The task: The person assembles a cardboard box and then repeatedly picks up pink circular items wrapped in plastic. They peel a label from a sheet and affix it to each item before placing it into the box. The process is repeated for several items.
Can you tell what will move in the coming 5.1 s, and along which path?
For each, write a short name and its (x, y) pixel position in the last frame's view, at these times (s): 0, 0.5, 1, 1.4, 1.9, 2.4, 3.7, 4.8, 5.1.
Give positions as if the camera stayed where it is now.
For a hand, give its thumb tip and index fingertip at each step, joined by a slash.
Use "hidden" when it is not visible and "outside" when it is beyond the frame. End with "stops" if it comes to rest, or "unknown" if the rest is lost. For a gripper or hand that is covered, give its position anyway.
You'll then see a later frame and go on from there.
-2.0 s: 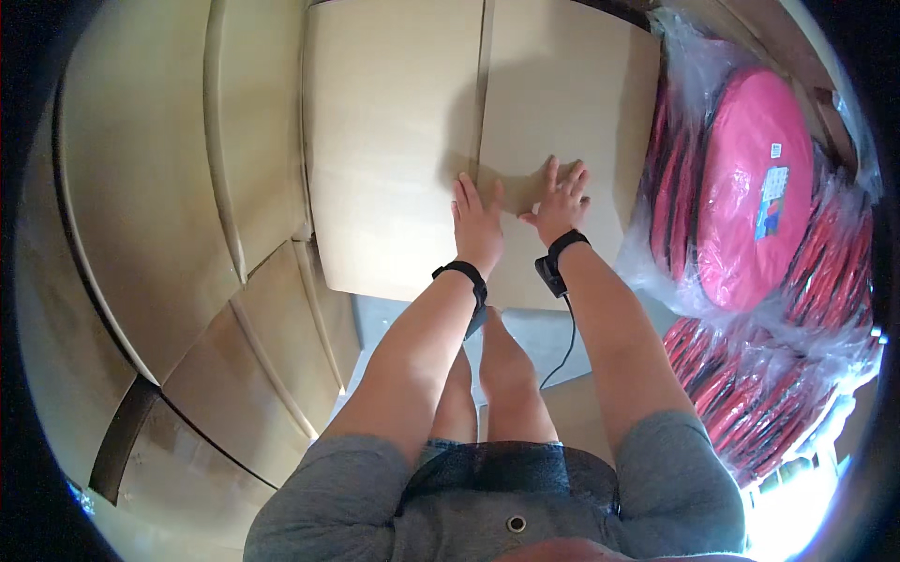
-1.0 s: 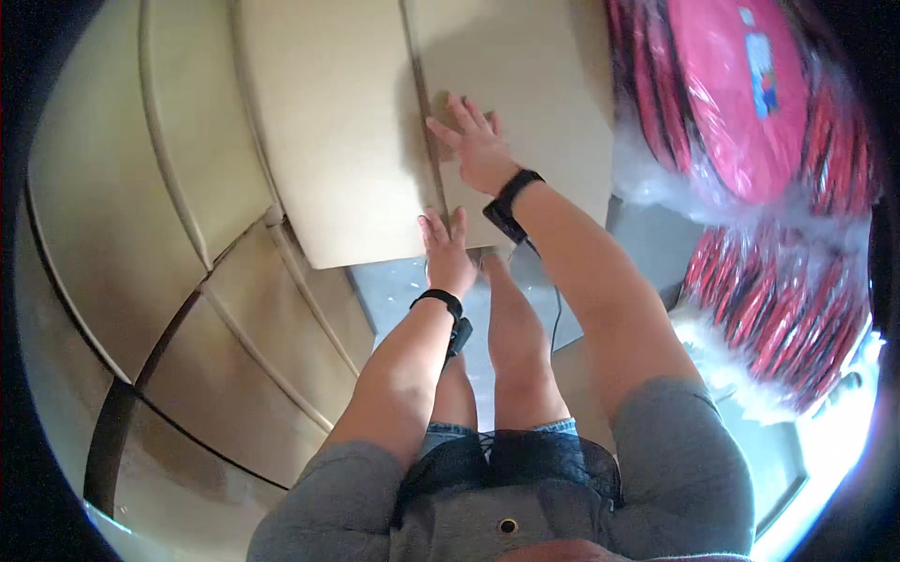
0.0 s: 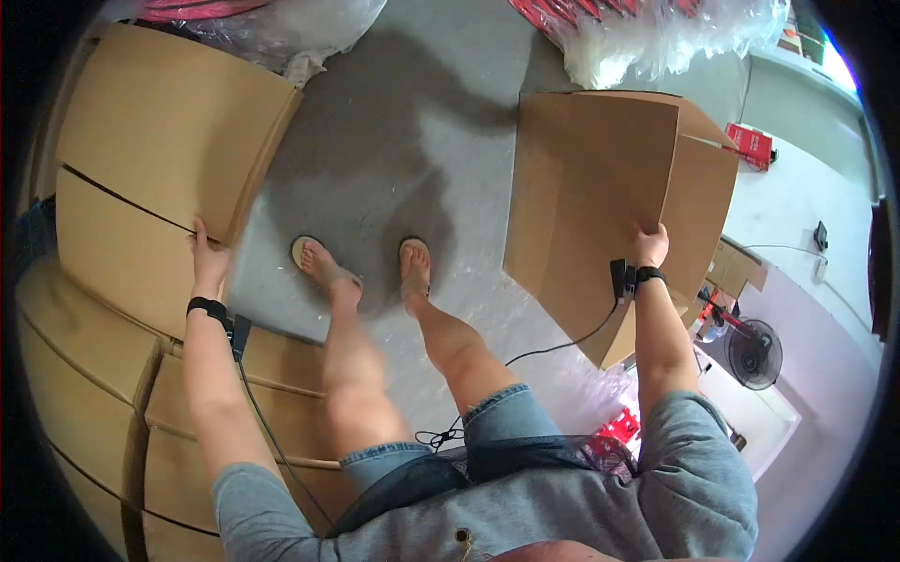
open brown cardboard box: (616, 218) outside (308, 561) (526, 247) (488, 254) (465, 301) (290, 142) (131, 221) (100, 168)
left hand: (226, 244)/(195, 217) (238, 234)/(202, 206) (233, 242)/(204, 204) (236, 242)/(203, 208) (242, 246)/(205, 211) (233, 243)/(209, 207) (140, 460)/(111, 409) outside (183, 499)/(173, 494)
right hand: (633, 223)/(646, 221) (750, 353)/(761, 339) (722, 349)/(735, 317) (542, 250)/(543, 229) (507, 387)/(509, 319) (510, 421)/(508, 382) (396, 403)/(363, 391) (269, 376)/(243, 363) (194, 364)/(183, 340)

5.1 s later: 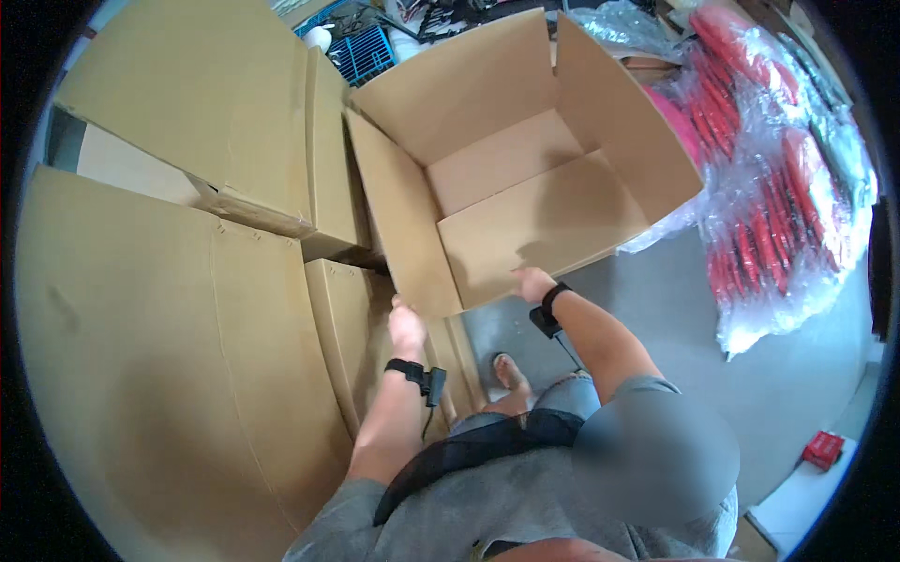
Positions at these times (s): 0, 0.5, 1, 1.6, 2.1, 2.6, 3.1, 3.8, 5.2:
open brown cardboard box: (509, 176) (507, 163) (506, 142) (490, 150) (507, 165) (520, 161) (525, 191) (582, 194) (611, 93)
left hand: (410, 305)/(402, 298) (386, 284)/(378, 285) (379, 321)/(369, 324) (385, 325)/(376, 329) (384, 308)/(379, 309) (428, 294)/(433, 250) (454, 313)/(437, 310) (563, 277)/(563, 225) (528, 229)/(518, 215)
right hand: (517, 287)/(517, 277) (642, 292)/(644, 279) (572, 206)/(569, 195) (567, 175)/(563, 167) (631, 252)/(628, 250) (649, 249)/(646, 216) (816, 422)/(811, 420) unknown

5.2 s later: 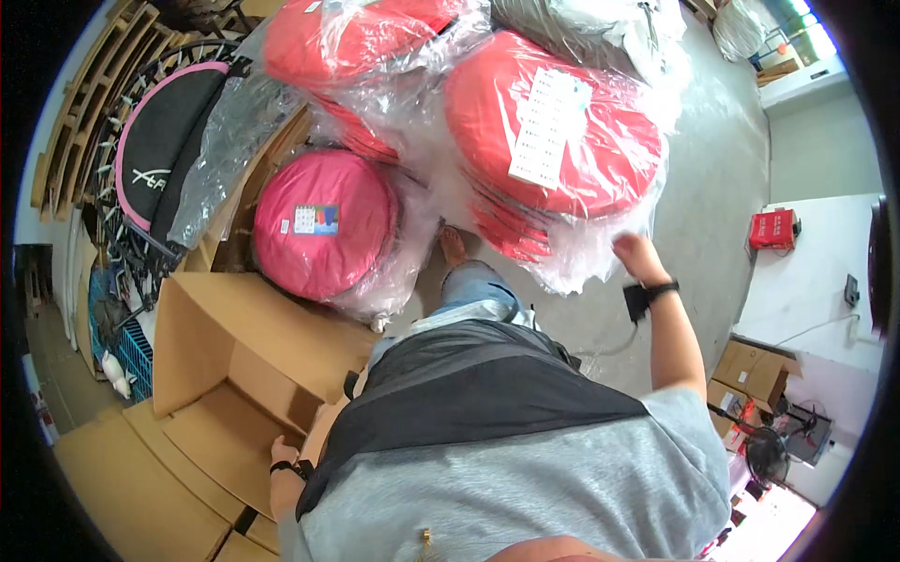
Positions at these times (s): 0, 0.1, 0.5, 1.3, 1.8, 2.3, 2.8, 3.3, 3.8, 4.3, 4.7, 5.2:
white sheet of barcode labels: (544, 126) (544, 126) (538, 141) (514, 82) (516, 76) (523, 95) (523, 107) stops
left hand: (290, 449)/(281, 435) (274, 432)/(260, 416) (276, 264)/(271, 234) (512, 83)/(518, 62) (515, 75)/(522, 54) (477, 89)/(479, 73) (349, 213)/(341, 200) unknown
right hand: (617, 250)/(618, 244) (593, 187)/(594, 182) (551, 119)/(560, 123) (523, 75)/(518, 78) (524, 78)/(521, 76) (540, 88)/(539, 87) (558, 103)/(548, 89) (559, 114)/(544, 103) (553, 129)/(539, 121) (549, 141)/(534, 137) (545, 150)/(531, 151) (541, 166)/(528, 167)

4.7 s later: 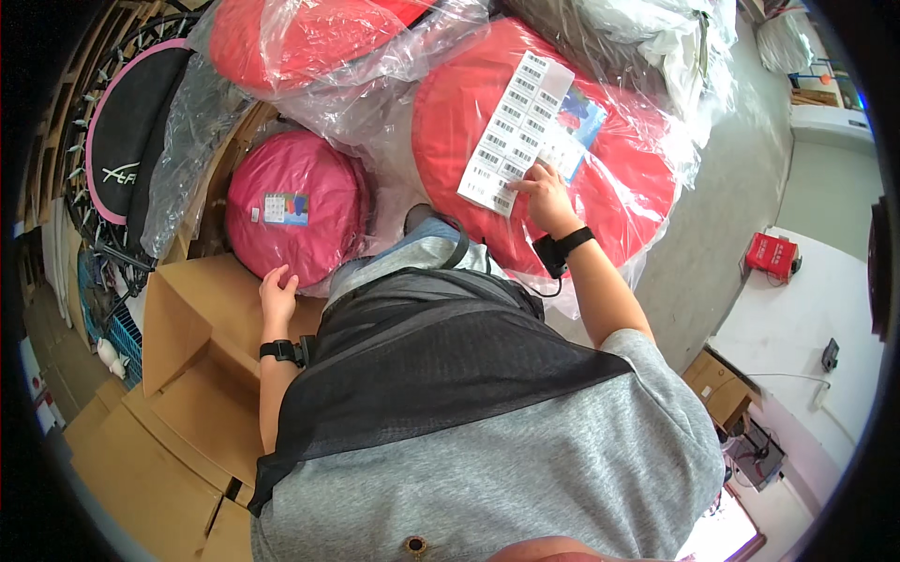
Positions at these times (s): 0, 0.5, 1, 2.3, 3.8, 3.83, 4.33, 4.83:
white sheet of barcode labels: (516, 133) (516, 133) (516, 133) (516, 133) (513, 130) (512, 129) (503, 130) (512, 159)
small white barcode label: hidden hidden hidden hidden hidden hidden (534, 97) (544, 121)
left hand: (293, 277)/(283, 266) (294, 280)/(286, 269) (293, 280)/(285, 270) (296, 282)/(288, 271) (458, 186)/(463, 161) (455, 186)/(459, 163) (478, 128)/(486, 109) (536, 130)/(543, 116)
right hand: (531, 190)/(514, 188) (521, 211)/(506, 209) (532, 189)/(515, 179) (561, 132)/(555, 106) (551, 134)/(556, 132) (548, 124)/(555, 121) (524, 115)/(520, 114) (528, 137)/(536, 131)

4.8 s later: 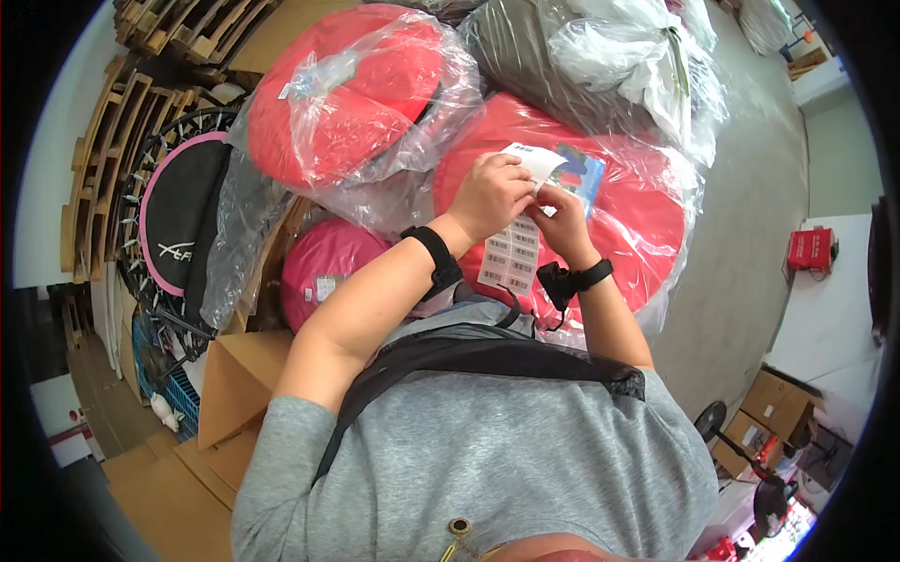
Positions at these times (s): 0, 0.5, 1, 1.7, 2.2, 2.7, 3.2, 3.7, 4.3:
white sheet of barcode labels: (516, 229) (519, 241) (542, 224) (544, 190) (544, 190) (544, 190) hidden hidden hidden
small white barcode label: (536, 190) (530, 190) (423, 144) (377, 220) (350, 270) (349, 295) (334, 267) (327, 266) (324, 266)
left hand: (528, 201)/(532, 186) (519, 195)/(519, 186) (409, 145)/(412, 147) (369, 217)/(367, 214) (333, 296)/(330, 286) (333, 335)/(328, 331) (379, 348)/(367, 349) (371, 348)/(355, 354) (372, 348)/(355, 355)
right hand: (526, 207)/(532, 200) (524, 208)/(529, 200) (522, 195)/(537, 165) (366, 318)/(369, 319) (340, 271)/(344, 279) (334, 291)/(338, 293) (327, 272)/(328, 267) (318, 271)/(318, 264) (318, 273)/(315, 263)

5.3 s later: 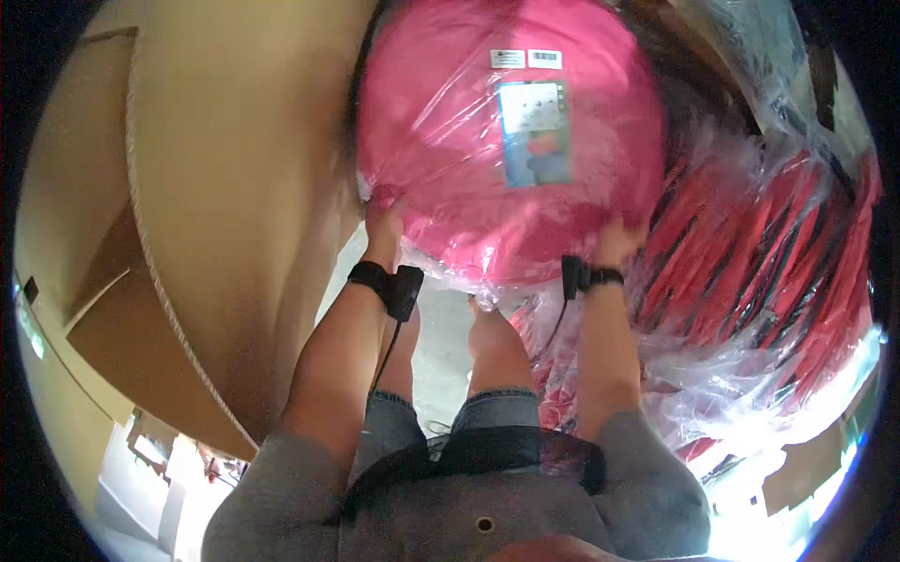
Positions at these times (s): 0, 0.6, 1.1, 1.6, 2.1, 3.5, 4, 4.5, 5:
small white barcode label: (544, 59) (563, 47) (659, 339) hidden hidden (113, 214) hidden hidden hidden
pink round item in plastic wrap: (510, 138) (529, 147) (570, 392) outside hidden (149, 235) (149, 235) (149, 235) hidden
left hand: (406, 197)/(391, 185) (450, 213)/(452, 203) (436, 525)/(460, 481) outside (124, 416)/(128, 388) (176, 342)/(140, 300) (170, 312)/(156, 274) unknown
right hand: (616, 201)/(634, 197) (613, 253)/(597, 247) (677, 434)/(683, 392) outside unknown

